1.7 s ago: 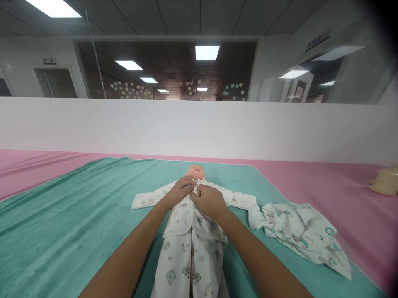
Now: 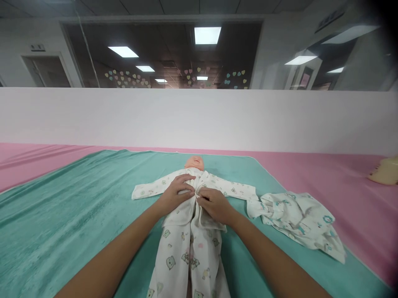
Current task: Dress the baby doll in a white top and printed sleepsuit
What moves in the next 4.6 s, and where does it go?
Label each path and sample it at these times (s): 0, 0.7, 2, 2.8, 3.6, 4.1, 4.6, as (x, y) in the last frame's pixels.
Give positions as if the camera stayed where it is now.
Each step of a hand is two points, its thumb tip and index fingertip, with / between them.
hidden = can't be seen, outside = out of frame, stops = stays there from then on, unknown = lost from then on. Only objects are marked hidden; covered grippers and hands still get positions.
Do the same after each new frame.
baby doll: (194, 190) (194, 190) (185, 187) (195, 189) (199, 189) (197, 188) (200, 186)
white top with grey-green print: (193, 197) (188, 199) (168, 201) (171, 204) (166, 201) stops
left hand: (194, 192)/(196, 195) (189, 188)/(190, 194) (166, 184)/(170, 176) (157, 188)/(162, 185) (151, 179)/(159, 172) (155, 182)/(159, 183) (161, 182)/(161, 184)
right hand: (201, 197)/(208, 204) (209, 185)/(214, 193) (170, 184)/(170, 181) (180, 184)/(179, 179) (172, 176)/(174, 172) (178, 176)/(179, 171) (241, 189)/(240, 188)

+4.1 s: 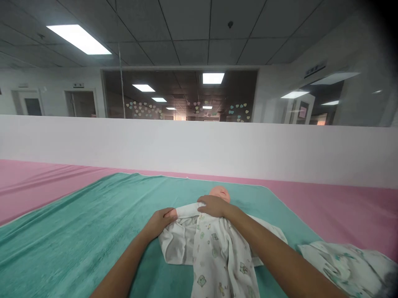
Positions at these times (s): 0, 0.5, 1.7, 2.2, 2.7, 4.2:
baby doll: (216, 223) (220, 221) (203, 218) (197, 221) (212, 223) (212, 223)
white top with grey-green print: (185, 240) (185, 240) (249, 232) (236, 233) (240, 241) (240, 241)
white pants with grey-green print: (221, 263) (221, 263) (221, 263) (221, 263) (221, 263) (210, 260)
left hand: (176, 216)/(178, 216) (180, 215)/(178, 217) (233, 222)/(237, 219) (225, 210)/(229, 204) (209, 207)/(208, 205) (189, 255)/(191, 229)
right hand: (198, 209)/(197, 203) (266, 229)/(262, 226) (268, 223)/(272, 228) (267, 224)/(272, 229) (267, 219)/(264, 217) (228, 246)/(232, 250)

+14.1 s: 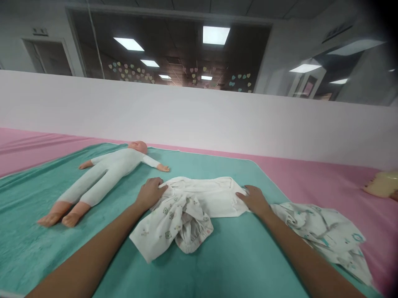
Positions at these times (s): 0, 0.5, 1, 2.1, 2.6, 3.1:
white top with grey-green print: (210, 195) (206, 221) (201, 212) hidden hidden hidden
white pants with grey-green print: (173, 223) (157, 237) (169, 254) hidden hidden hidden
white pants with teal print: (326, 234) (326, 234) (326, 234) (326, 234) (326, 234) (350, 241)
left hand: (166, 186)/(162, 187) (170, 181)/(166, 194) (194, 218)/(201, 193) unknown
right hand: (237, 192)/(242, 187) (217, 209)/(209, 213) (199, 242)/(190, 233) (210, 233)/(201, 231) (230, 207)/(225, 203) (290, 225)/(291, 218)

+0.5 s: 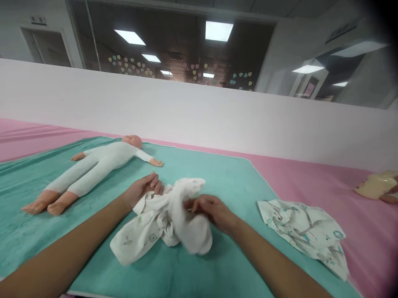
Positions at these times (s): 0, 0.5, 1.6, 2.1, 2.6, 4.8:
white top with grey-green print: (190, 214) (186, 205) hidden hidden hidden hidden
white pants with grey-green print: (146, 229) (157, 246) hidden hidden hidden hidden
white top with teal print: (283, 219) (283, 219) (283, 219) (283, 219) (283, 219) (258, 197)
white pants with teal print: (310, 229) (310, 229) (310, 229) (310, 229) (336, 239) (191, 178)
left hand: (157, 174)/(152, 186) (177, 210)/(188, 187) unknown
right hand: (201, 202)/(194, 206) (181, 234)/(173, 225) (193, 226)/(186, 223) (217, 202)/(213, 198) (275, 220)/(277, 214) (288, 178)/(291, 174)

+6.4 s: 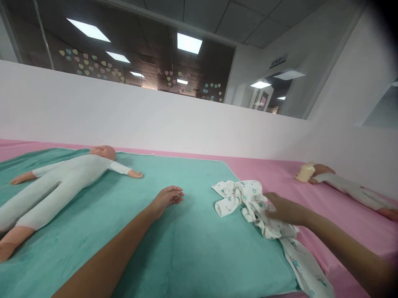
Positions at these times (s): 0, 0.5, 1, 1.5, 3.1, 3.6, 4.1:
white top with teal print: (236, 196) (228, 196) (180, 154) (188, 203) (168, 199) (173, 203) (178, 210)
white pants with teal print: (280, 232) (269, 222) stops
left hand: (179, 191)/(182, 191) (180, 199)/(183, 198) (175, 186)/(180, 186) (171, 182)/(174, 181) (130, 178)/(121, 166) (164, 191)/(166, 188) (178, 188)/(175, 192)
right hand: (263, 212)/(260, 196) (231, 185)/(231, 183) (197, 149)/(197, 152) unknown

